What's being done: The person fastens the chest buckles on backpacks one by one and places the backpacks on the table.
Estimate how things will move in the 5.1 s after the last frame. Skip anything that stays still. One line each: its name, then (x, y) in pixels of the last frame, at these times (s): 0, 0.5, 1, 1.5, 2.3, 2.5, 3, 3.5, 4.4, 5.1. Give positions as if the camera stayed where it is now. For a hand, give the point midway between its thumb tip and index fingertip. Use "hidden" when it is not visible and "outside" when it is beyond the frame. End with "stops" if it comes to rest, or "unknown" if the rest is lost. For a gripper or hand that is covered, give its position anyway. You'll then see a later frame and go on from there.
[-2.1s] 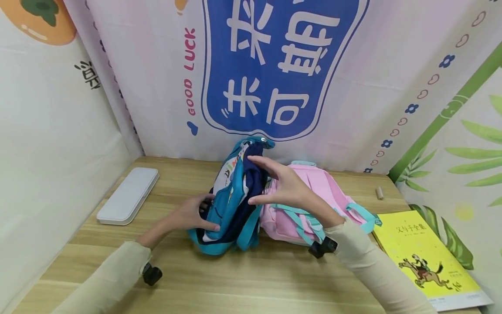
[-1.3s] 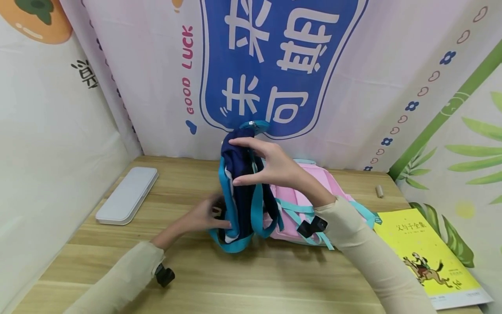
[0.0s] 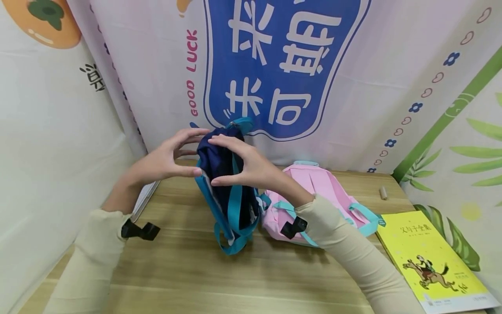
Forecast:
navy and teal backpack: (230, 188) (227, 188) (221, 185) (213, 184) (206, 190) (206, 192) (207, 196) (206, 200) (214, 200) (216, 198)
left hand: (199, 150) (205, 152) (192, 155) (183, 155) (167, 165) (165, 170) (163, 183) (158, 196) (162, 208) (167, 209)
right hand: (204, 161) (211, 156) (228, 167) (237, 195) (232, 209) (231, 211) (233, 214) stops

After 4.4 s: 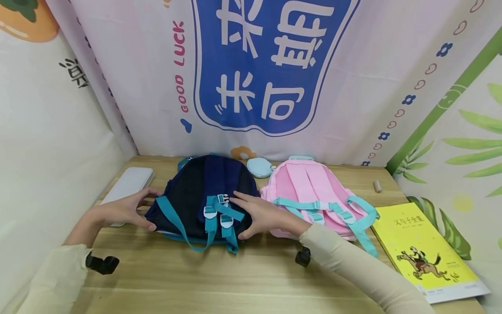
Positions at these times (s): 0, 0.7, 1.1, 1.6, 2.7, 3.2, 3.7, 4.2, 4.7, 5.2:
left hand: (152, 208) (158, 209) (156, 207) (167, 180) (212, 199) (201, 203) (195, 198) (193, 193) stops

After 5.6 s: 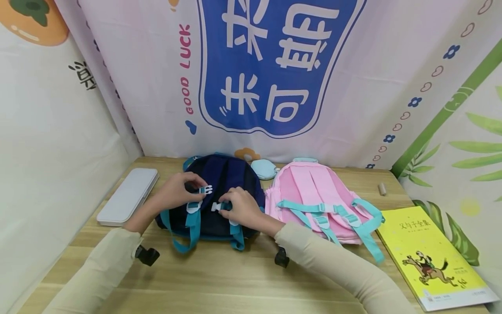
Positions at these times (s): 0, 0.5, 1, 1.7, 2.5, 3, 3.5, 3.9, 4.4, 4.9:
left hand: (199, 192) (201, 194) (205, 193) (209, 194) stops
right hand: (213, 207) (215, 205) (220, 198) stops

